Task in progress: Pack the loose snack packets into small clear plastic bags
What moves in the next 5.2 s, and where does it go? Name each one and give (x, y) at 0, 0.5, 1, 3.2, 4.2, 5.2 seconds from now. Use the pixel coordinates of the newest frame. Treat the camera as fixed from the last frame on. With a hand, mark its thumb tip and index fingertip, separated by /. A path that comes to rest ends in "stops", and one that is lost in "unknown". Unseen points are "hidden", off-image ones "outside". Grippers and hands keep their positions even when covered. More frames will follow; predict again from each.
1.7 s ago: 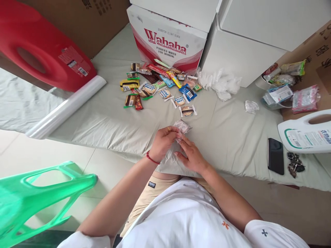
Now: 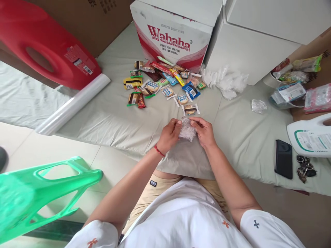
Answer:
small bundle wrapped in clear plastic: (187, 130) (189, 131) (190, 138) (302, 79) stops
clear plastic wrap sheet: (259, 105) (259, 105) (259, 105) (252, 102) (206, 113) (192, 119)
left hand: (183, 123)/(182, 126) (190, 129)/(186, 133) (192, 128)/(188, 140) (147, 144)/(153, 147) (188, 105)/(182, 109) (185, 104)/(184, 113)
right hand: (190, 121)/(189, 119) (192, 125)/(192, 120) (200, 128)/(193, 132) (247, 92)/(245, 93) (220, 110)/(220, 115) (200, 119)/(198, 117)

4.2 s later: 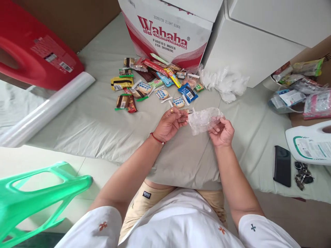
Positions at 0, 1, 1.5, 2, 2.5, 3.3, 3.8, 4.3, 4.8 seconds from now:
clear plastic wrap sheet: (205, 121) (189, 128) (194, 122) (189, 120) (193, 129) (191, 127) (193, 127) (196, 128) (189, 127)
left hand: (184, 113)/(179, 115) (182, 111)/(181, 120) (193, 122)/(186, 123) unknown
right hand: (220, 117)/(219, 121) (198, 127)/(195, 124) (200, 123)/(200, 124) (201, 122)/(202, 126) (209, 118)/(210, 121) (212, 117)/(214, 119) (216, 117)/(217, 118) (204, 126)/(204, 128) (209, 122)/(206, 120)

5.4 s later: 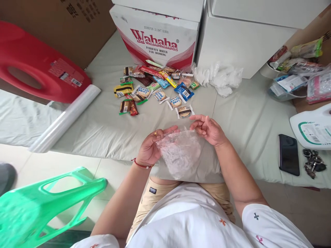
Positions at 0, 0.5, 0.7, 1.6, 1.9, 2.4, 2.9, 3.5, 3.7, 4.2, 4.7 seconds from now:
clear plastic wrap sheet: (180, 152) (178, 135) (184, 127) (185, 120) (185, 120) (191, 116) (192, 120) (171, 121) (169, 126) (170, 137) (167, 123)
left hand: (163, 137)/(160, 141) (155, 124)/(152, 126) (177, 139)/(175, 137) (180, 137)/(184, 136) (184, 132)/(184, 135) (182, 130)/(182, 131) (181, 128)/(176, 129) (138, 121)/(137, 120) (135, 122)/(138, 117) (142, 129)/(145, 126) (126, 118)/(125, 118)
right hand: (204, 116)/(190, 118) (189, 130)/(192, 131) (192, 121)/(196, 124) (187, 136)/(187, 129) (187, 134)/(187, 129) (188, 132)/(187, 131) (189, 131)/(188, 131) (202, 137)/(202, 137) (198, 142)/(195, 143) (210, 113)/(196, 113) (199, 126)/(199, 125)

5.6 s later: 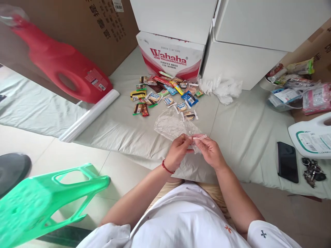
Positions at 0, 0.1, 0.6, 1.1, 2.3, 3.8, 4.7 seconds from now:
clear plastic wrap sheet: (177, 130) (177, 130) (183, 139) (184, 147) (191, 151) (181, 143) (185, 141)
left hand: (195, 136)/(191, 142) (192, 138)/(190, 143) (168, 146)/(167, 151) (172, 156)/(173, 161) (175, 134)/(173, 141) (164, 140)/(161, 144) (177, 135)/(160, 121)
right hand: (196, 141)/(189, 141) (197, 142)/(190, 142) (214, 146)/(211, 148) (189, 137)/(191, 135) (200, 135)/(201, 139) (195, 133)/(186, 127) (176, 123)/(186, 129)

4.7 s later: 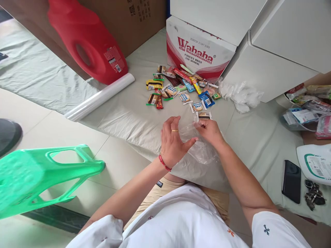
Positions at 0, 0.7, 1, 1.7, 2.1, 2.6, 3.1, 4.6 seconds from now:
clear plastic wrap sheet: (199, 143) (197, 144) (198, 137) (202, 135) (198, 140) (198, 144) (198, 143) (195, 144)
left hand: (194, 136)/(181, 119) (182, 130)/(188, 126) (189, 125)/(194, 123) (177, 124)/(183, 124) (176, 125)/(182, 124) (177, 125)/(183, 125) (176, 126)/(181, 126) (183, 132)/(185, 121)
right hand: (193, 122)/(203, 131) (195, 122)/(200, 129) (200, 120)/(201, 119) (201, 156)/(194, 157) (203, 147)/(204, 137) (206, 144)/(206, 146) (201, 151)/(204, 155) (166, 156)/(162, 155)

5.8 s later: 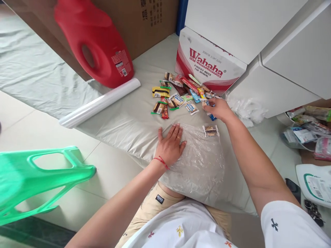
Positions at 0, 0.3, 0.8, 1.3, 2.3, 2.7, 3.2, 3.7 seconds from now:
white and blue biscuit packet: (194, 108) (192, 105) (195, 141) (192, 146) (192, 147) hidden hidden hidden
white and blue biscuit packet: (191, 107) (189, 107) (193, 142) (191, 147) hidden hidden hidden hidden
white and blue biscuit packet: (177, 100) (177, 100) (177, 100) (177, 100) (196, 129) (192, 145) (191, 146) (193, 148)
left hand: (185, 141)/(183, 128) (185, 140)/(183, 128) (181, 139)/(182, 127) (181, 138)/(181, 127) (181, 139)/(182, 127) (180, 138)/(181, 127) (181, 138)/(182, 128) (177, 136)/(177, 126)

